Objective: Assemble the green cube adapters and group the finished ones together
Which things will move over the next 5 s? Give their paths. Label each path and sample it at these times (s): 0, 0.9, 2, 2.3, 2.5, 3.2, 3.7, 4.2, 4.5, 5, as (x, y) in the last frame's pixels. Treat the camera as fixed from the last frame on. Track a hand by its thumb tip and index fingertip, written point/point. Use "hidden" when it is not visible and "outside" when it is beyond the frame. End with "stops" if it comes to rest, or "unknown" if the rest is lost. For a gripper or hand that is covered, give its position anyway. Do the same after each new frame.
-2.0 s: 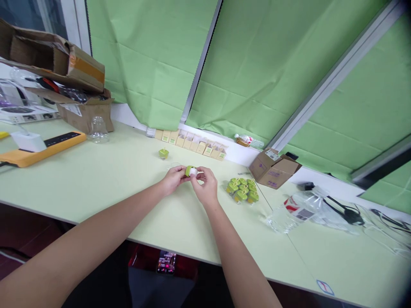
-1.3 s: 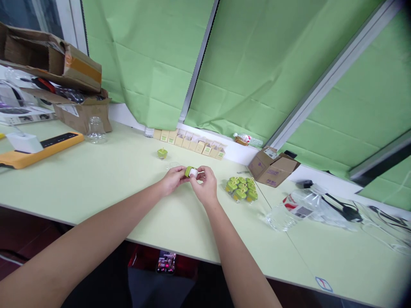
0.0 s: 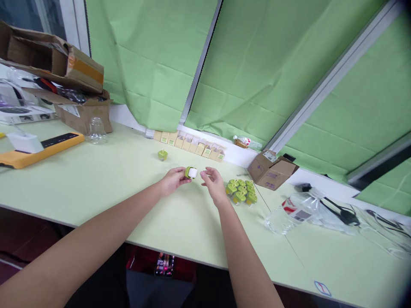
green cube adapter: (191, 173) (193, 179) (197, 183) (200, 175) (197, 175) (191, 180) (191, 182) (217, 190) (222, 190) (226, 189)
green cube adapter: (162, 155) (162, 155) (162, 155) (162, 155) (162, 155) (162, 155) (162, 155) (162, 155) (164, 153) (198, 183)
small clear plastic cover: hidden hidden (180, 169) (180, 173) (188, 181) (190, 185) hidden hidden hidden hidden
left hand: (191, 171)/(192, 171) (194, 174)/(192, 178) (189, 169)/(187, 168) (182, 179)/(183, 167) (190, 189)/(192, 173) (192, 192)/(193, 181) (195, 186)/(195, 184) (164, 156)/(161, 150) (169, 158)/(161, 149) (202, 191)/(203, 181)
right hand: (201, 176)/(205, 169) (198, 174)/(196, 175) (197, 176)/(199, 178) (203, 171)/(204, 174) (201, 171)/(201, 173) (194, 176)/(193, 177) (193, 178)/(192, 180) (221, 184)/(220, 183) (228, 186)/(228, 182) (199, 177)/(198, 174)

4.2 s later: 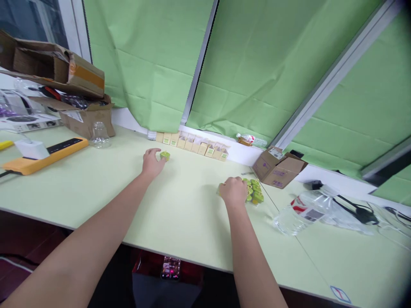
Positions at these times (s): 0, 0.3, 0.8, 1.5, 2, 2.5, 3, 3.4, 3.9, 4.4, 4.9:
green cube adapter: (221, 191) (226, 191) (230, 190) stops
green cube adapter: (164, 156) (165, 155) (200, 184) (205, 179) (202, 182) (202, 183) (200, 183) (199, 184) (195, 182) (194, 180) (194, 178)
small clear plastic cover: hidden hidden (197, 185) (184, 172) stops
left hand: (166, 158)/(163, 152) (171, 160)/(163, 151) (205, 193)/(206, 182) (188, 176)/(189, 165) (198, 188)/(208, 179) (199, 188)/(209, 180) (200, 189)/(210, 182) (200, 192)/(210, 184) (201, 190)/(202, 180) (198, 187)/(197, 177) (200, 186)/(196, 176)
right hand: (224, 185)/(224, 184) (232, 186)/(232, 182) (202, 178)/(201, 176) (208, 174)/(209, 176) (199, 182)/(199, 181) (199, 184)/(199, 182) (202, 185)/(199, 183) (202, 184)/(199, 183) (200, 184)/(197, 183) (203, 180)/(204, 178) (200, 186)/(204, 182)

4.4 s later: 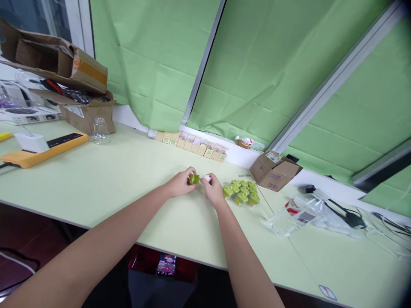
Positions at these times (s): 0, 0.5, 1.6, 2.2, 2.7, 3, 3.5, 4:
small white adapter insert: (207, 178) (203, 183) hidden (196, 190) stops
right hand: (202, 179)/(203, 178) (199, 186)/(202, 182) (199, 182)/(198, 182) (206, 174)/(207, 176) (202, 176)/(203, 175) (201, 177)/(200, 176) (200, 181)/(196, 182) (198, 180)/(194, 181)

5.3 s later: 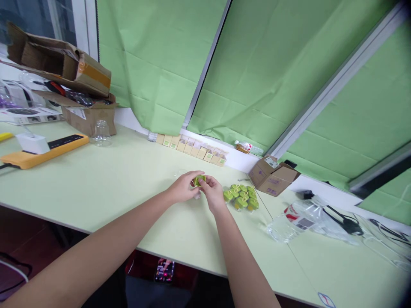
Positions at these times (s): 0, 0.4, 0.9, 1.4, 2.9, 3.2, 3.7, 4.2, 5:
green cube adapter: (199, 181) (200, 179) (200, 181) (199, 181) (192, 172) (193, 173) stops
small white adapter insert: (197, 196) (197, 196) (197, 196) (197, 196) (204, 179) (202, 179) (201, 178) stops
left hand: (197, 188)/(205, 174) (197, 181)/(200, 178) (196, 181)/(197, 180) (195, 182)/(197, 180) (192, 168)/(192, 170) (193, 168)/(194, 171) (194, 169)/(196, 172) stops

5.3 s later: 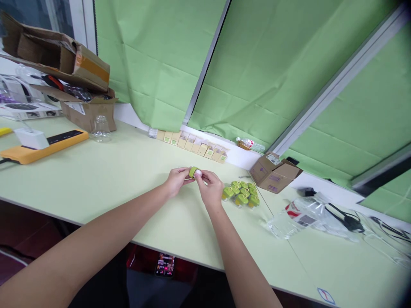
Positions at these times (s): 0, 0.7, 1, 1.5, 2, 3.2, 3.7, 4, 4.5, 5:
green cube adapter: (193, 172) (193, 169) (193, 169) (194, 171) (193, 174) (192, 176) (207, 173) (205, 173) (204, 176) (204, 176)
left hand: (195, 169)/(195, 170) (193, 166)/(193, 168) (193, 169)/(194, 168) (193, 173)/(198, 170) (194, 173)/(198, 172) (192, 178)/(198, 176) (197, 174)/(197, 176) (201, 171)/(201, 169) (202, 174)/(204, 170) (203, 174)/(204, 171)
right hand: (198, 174)/(198, 172) (201, 172)/(207, 171) (201, 173)/(201, 172) (201, 175)/(198, 170) (195, 179)/(196, 169) (192, 186)/(194, 170) (201, 175)/(206, 171) (200, 176)/(200, 171) (200, 179)/(197, 174) (201, 179)/(198, 175)

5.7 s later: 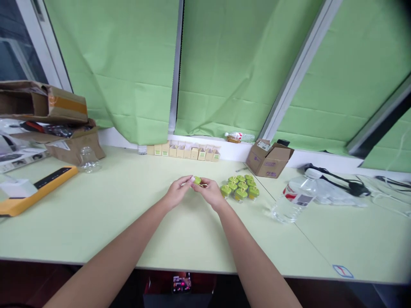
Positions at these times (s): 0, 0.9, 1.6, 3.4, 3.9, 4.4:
green cube adapter: (198, 181) (204, 183) (193, 186) (233, 197) stops
small clear plastic cover: hidden (177, 179) (191, 195) hidden hidden hidden
left hand: (194, 181)/(195, 177) (182, 180)/(178, 167) (191, 202)/(195, 188) unknown
right hand: (193, 186)/(192, 182) (197, 183)/(199, 182) (190, 190)/(191, 182) (239, 192)/(240, 193) (242, 191)/(241, 194) (229, 194)/(229, 189)

